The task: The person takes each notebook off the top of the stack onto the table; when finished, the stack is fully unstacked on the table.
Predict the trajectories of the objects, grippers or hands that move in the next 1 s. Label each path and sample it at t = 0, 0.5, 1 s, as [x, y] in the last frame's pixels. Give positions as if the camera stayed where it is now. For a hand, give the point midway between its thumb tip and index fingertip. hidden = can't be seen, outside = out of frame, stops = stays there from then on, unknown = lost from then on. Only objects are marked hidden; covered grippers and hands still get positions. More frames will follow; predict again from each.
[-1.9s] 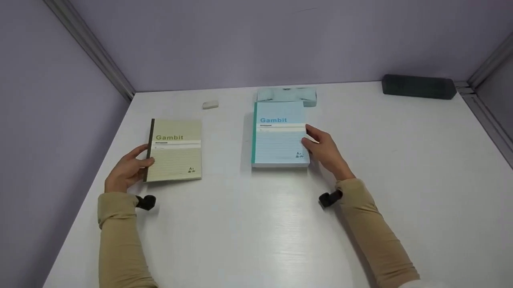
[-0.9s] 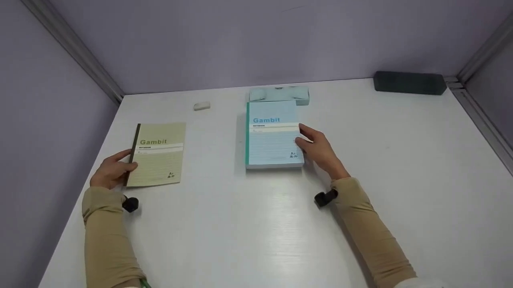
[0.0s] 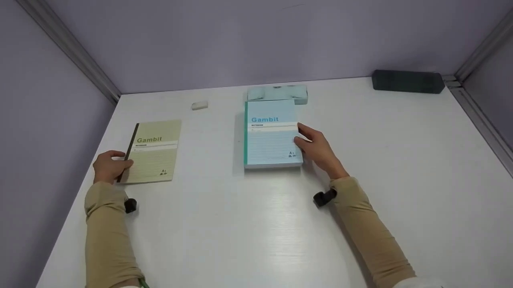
left hand: [131, 157] [130, 159] [137, 123]

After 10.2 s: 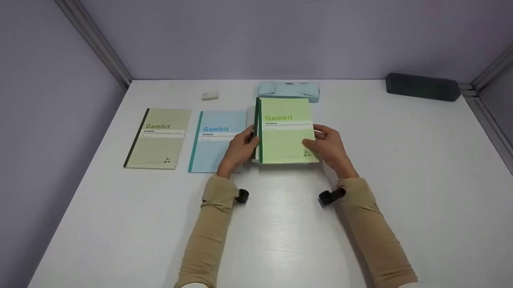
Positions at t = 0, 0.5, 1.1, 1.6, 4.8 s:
lime green Gambit notebook: [287, 130] [297, 135] [302, 144] [336, 117] hidden
right hand: [307, 133] [318, 133] [324, 131] [365, 109] unknown

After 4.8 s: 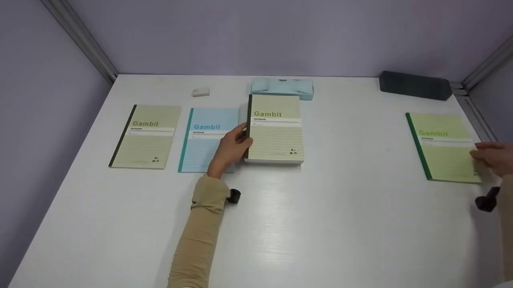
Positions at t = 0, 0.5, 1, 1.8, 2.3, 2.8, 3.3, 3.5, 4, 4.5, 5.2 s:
olive Gambit notebook: [274, 126] [274, 126] [274, 126] [274, 126] [275, 127] [276, 127] [276, 130] [276, 132] [278, 132] [278, 132] [287, 133]

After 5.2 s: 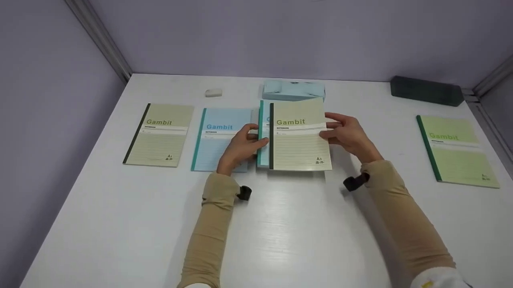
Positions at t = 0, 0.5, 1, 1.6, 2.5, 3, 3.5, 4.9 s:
olive Gambit notebook: [299, 135] [313, 130] [349, 120] [385, 133] [397, 148] stops
right hand: [321, 123] [336, 116] [373, 112] [413, 125] [418, 143] [418, 144] [418, 145] [309, 137]

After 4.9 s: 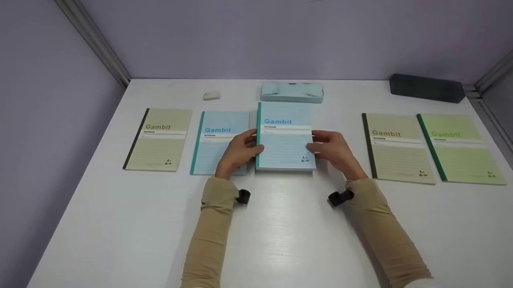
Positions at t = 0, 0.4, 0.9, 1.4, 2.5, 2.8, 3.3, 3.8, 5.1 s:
blue Gambit notebook: [285, 134] [285, 134] [286, 134] [285, 136] [291, 137] [299, 136] [316, 131] [350, 129] [339, 145]
right hand: [308, 138] [306, 140] [306, 141] [306, 141] [312, 127] [320, 121] [340, 113] [377, 113] [358, 138]

